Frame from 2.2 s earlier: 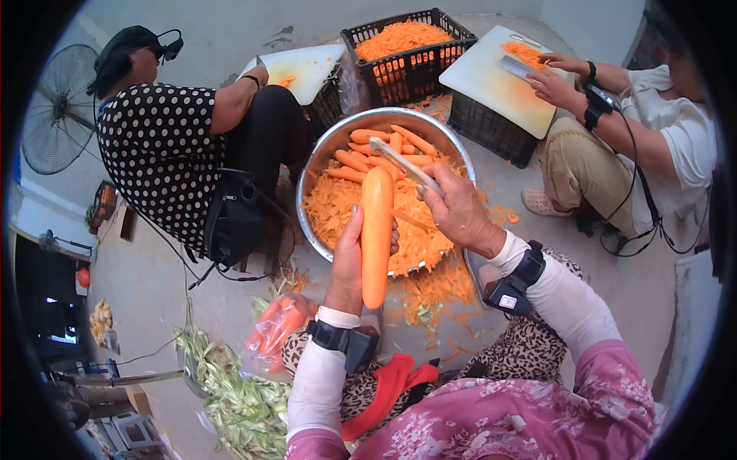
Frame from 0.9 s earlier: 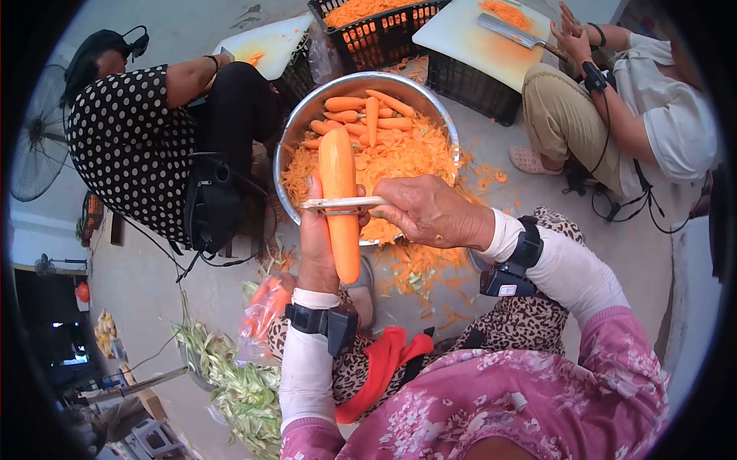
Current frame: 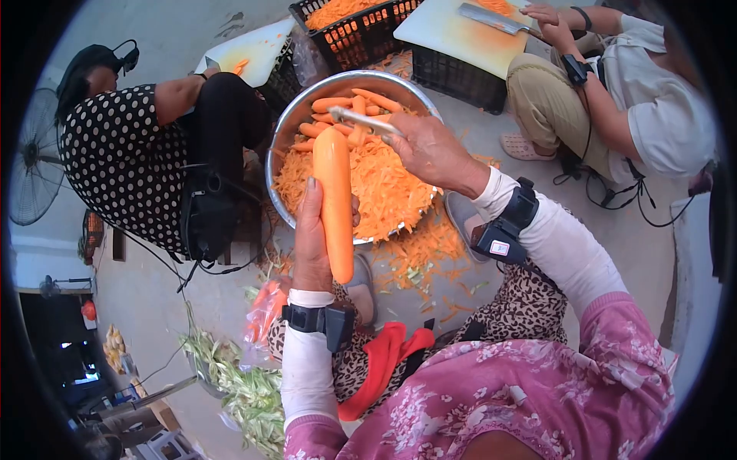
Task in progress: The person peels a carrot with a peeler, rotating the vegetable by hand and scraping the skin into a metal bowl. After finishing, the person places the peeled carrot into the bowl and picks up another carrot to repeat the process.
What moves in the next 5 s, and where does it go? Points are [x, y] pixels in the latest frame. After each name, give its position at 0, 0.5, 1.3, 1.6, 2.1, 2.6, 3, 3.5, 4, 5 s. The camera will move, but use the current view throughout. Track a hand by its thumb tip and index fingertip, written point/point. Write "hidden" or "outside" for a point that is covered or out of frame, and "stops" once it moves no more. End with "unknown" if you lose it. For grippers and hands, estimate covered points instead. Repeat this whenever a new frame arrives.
large orange carrot: [335, 202] [347, 201] [326, 207] [315, 206] [316, 208] [325, 205] [315, 206] [323, 204] [326, 208] [329, 203]
white vegetable peeler: [367, 122] [358, 133] [357, 119] [349, 138] [324, 199] [354, 111] [325, 191] [374, 110] [339, 145] [373, 108]
left hand: [307, 179]/[341, 174] [330, 174]/[346, 169] [302, 183]/[335, 178] [283, 180]/[320, 172] [281, 184]/[315, 176] [292, 180]/[335, 174] [279, 179]/[323, 168] [289, 182]/[330, 174] [295, 183]/[332, 174] [300, 179]/[338, 169]
right hand: [389, 139]/[391, 132] [365, 167]/[359, 153] [367, 142]/[364, 126] [363, 149]/[369, 146] [357, 205]/[362, 197] [376, 123]/[385, 126] [359, 200]/[366, 190] [388, 123]/[397, 123] [369, 167]/[377, 157] [391, 118]/[399, 119]

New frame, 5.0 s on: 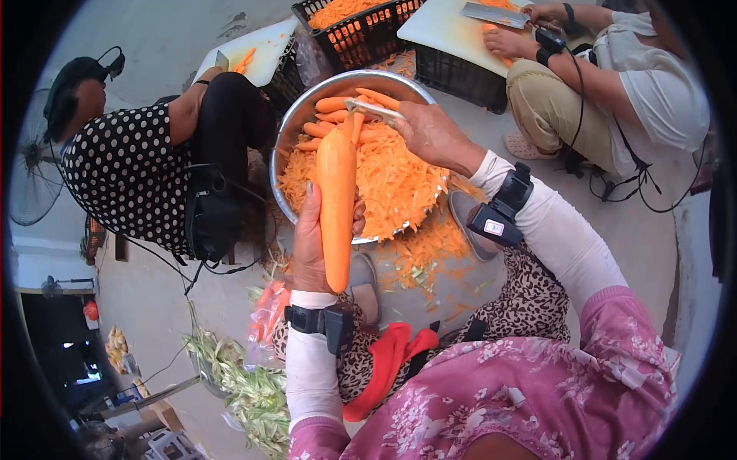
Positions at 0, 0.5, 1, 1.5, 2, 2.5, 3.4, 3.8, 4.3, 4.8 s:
white vegetable peeler: [378, 112] [349, 166] [349, 145] [341, 217] [382, 109] [348, 206] [366, 142] [370, 129] [352, 134] [341, 215]
left hand: [307, 184]/[344, 173] [302, 183]/[336, 173] [313, 178]/[339, 169] [291, 183]/[332, 175] [311, 188]/[346, 180] [303, 185]/[335, 178] [306, 186]/[342, 177] [329, 181]/[334, 162] [296, 181]/[330, 172] [289, 184]/[325, 179]
right hand: [396, 121]/[404, 122] [370, 190]/[372, 175] [358, 179]/[356, 172] [371, 217]/[377, 212] [400, 121]/[408, 120] [375, 220]/[381, 207] [385, 155]/[393, 155] [361, 158]/[365, 157] [360, 153]/[367, 141] [370, 220]/[376, 215]

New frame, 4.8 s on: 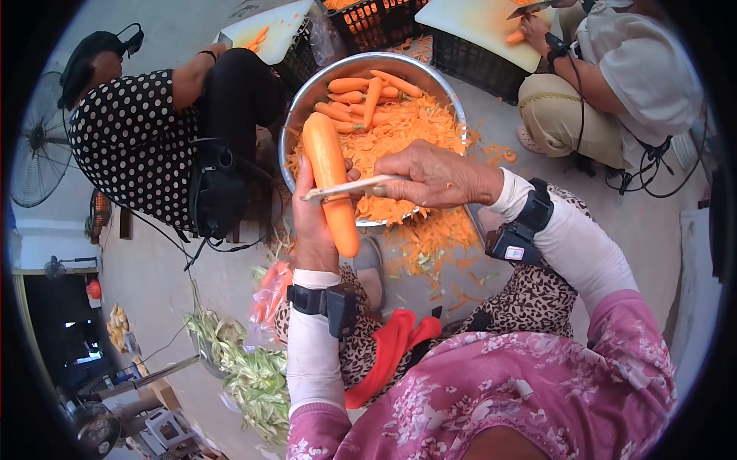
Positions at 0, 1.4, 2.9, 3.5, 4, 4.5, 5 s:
large orange carrot: [332, 182] [355, 183] [362, 179] [337, 186] [350, 182] [351, 180] [356, 185]
white vegetable peeler: [351, 187] [402, 97] [377, 109] [361, 119] [371, 102] [391, 98] [386, 108]
left hand: [299, 156]/[336, 151] [329, 155]/[373, 158] [340, 149]/[357, 138] [308, 154]/[348, 146] [324, 152]/[363, 152] [329, 149]/[365, 145] [330, 160]/[372, 162]
right hand: [382, 193]/[388, 190] [417, 105]/[429, 108] [379, 147]/[373, 134] [381, 135]/[385, 141] [394, 114]/[408, 116] [409, 114]/[420, 119] [407, 120]/[416, 118]

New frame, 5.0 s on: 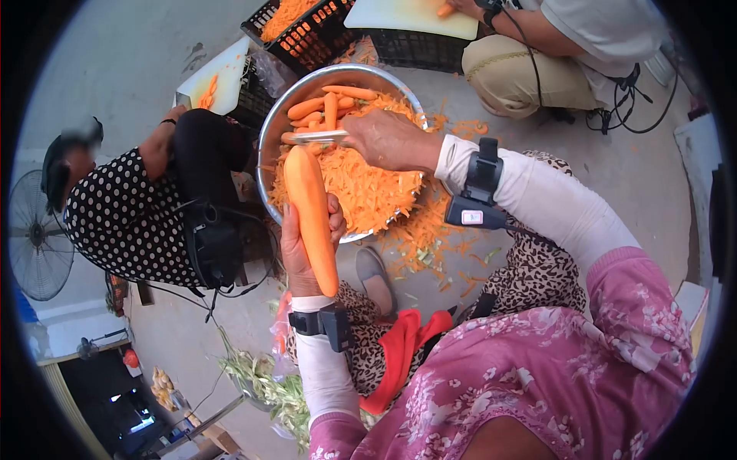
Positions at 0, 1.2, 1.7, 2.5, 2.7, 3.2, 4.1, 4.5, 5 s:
large orange carrot: [312, 219] [313, 211] [306, 209] [287, 208] [280, 207] [273, 211] [280, 215] [285, 213] [292, 217]
white vegetable peeler: [320, 137] [295, 145] [293, 149] [272, 149] [273, 134] [268, 150] [298, 114] [279, 186] [282, 145]
left hand: [283, 203]/[321, 193] [285, 184]/[314, 177] [268, 187]/[305, 176] [246, 193]/[275, 174] [240, 195]/[271, 176] [232, 195]/[265, 172] [244, 197]/[279, 178] [246, 198]/[277, 174] [248, 197]/[284, 176]
right hand: [342, 142]/[352, 136] [343, 153]/[328, 139] [329, 158]/[327, 149] [297, 153]/[296, 142] [294, 154]/[293, 147] [291, 154]/[297, 148] [323, 119]/[332, 116] [305, 185]/[309, 170] [307, 151]/[315, 140]

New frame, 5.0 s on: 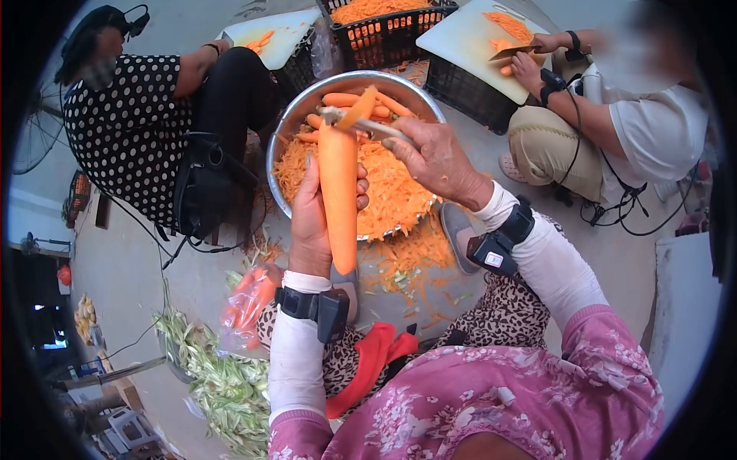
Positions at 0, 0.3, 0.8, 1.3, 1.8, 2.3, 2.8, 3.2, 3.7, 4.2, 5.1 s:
large orange carrot: [340, 195] [336, 197] [340, 200] [353, 203] [338, 203] [347, 201] [353, 207] [345, 206] [350, 203] [347, 204] [334, 205]
white vegetable peeler: [366, 124] [356, 151] [367, 143] [398, 115] [355, 181] [383, 122] [398, 124] [364, 175] [401, 112] [392, 124] [378, 160]
left hand: [303, 157]/[350, 154] [306, 160]/[349, 158] [307, 161]/[355, 161] [327, 165]/[371, 168] [305, 163]/[350, 163] [319, 162]/[361, 163] [322, 168]/[374, 173] [312, 164]/[362, 163] [323, 164]/[366, 166] [320, 163]/[362, 165] [300, 169]/[337, 177]
right hand: [390, 142]/[398, 136] [378, 171]/[391, 164] [393, 161]/[402, 156] [415, 129]/[423, 128] [384, 193]/[392, 183] [404, 140]/[407, 136] [415, 134]/[425, 134] [394, 182]/[398, 175] [418, 124]/[423, 129] [405, 137]/[411, 136] [391, 174]/[390, 165]

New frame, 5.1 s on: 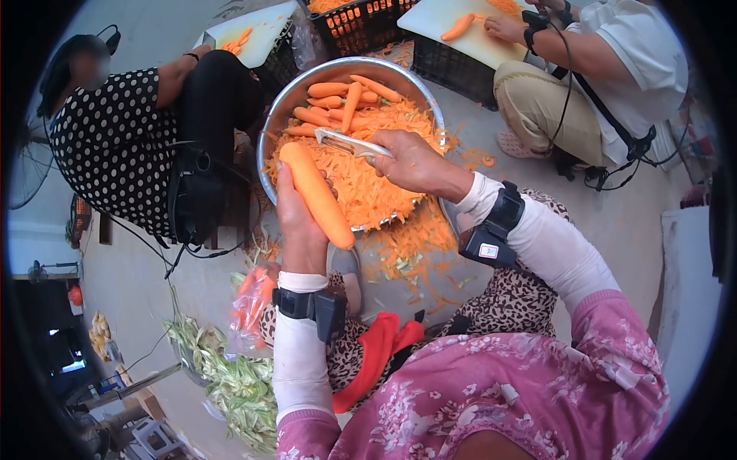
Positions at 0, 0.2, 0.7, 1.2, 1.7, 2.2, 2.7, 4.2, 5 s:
large orange carrot: [316, 195] [306, 193] [302, 181] [322, 139] [367, 157] [375, 179] [336, 179] [318, 183] [328, 184]
white vegetable peeler: [355, 144] [348, 160] [348, 176] [398, 88] [409, 61] [378, 64] [350, 152] [347, 184] [367, 105]
left hand: [277, 162]/[316, 166] [263, 170]/[294, 161] [249, 168]/[274, 150] [230, 174]/[279, 146] [292, 165]/[358, 165] [361, 165]/[380, 161] [312, 168]/[349, 158] [283, 165]/[328, 155] [299, 161]/[344, 156]
right hand: [369, 156]/[369, 147] [354, 178]/[351, 177] [343, 194]/[341, 197] [386, 100]/[383, 101] [399, 76]/[394, 77] [382, 80]/[380, 91] [380, 157]/[373, 157] [373, 191]/[371, 182] [386, 120]/[390, 117]

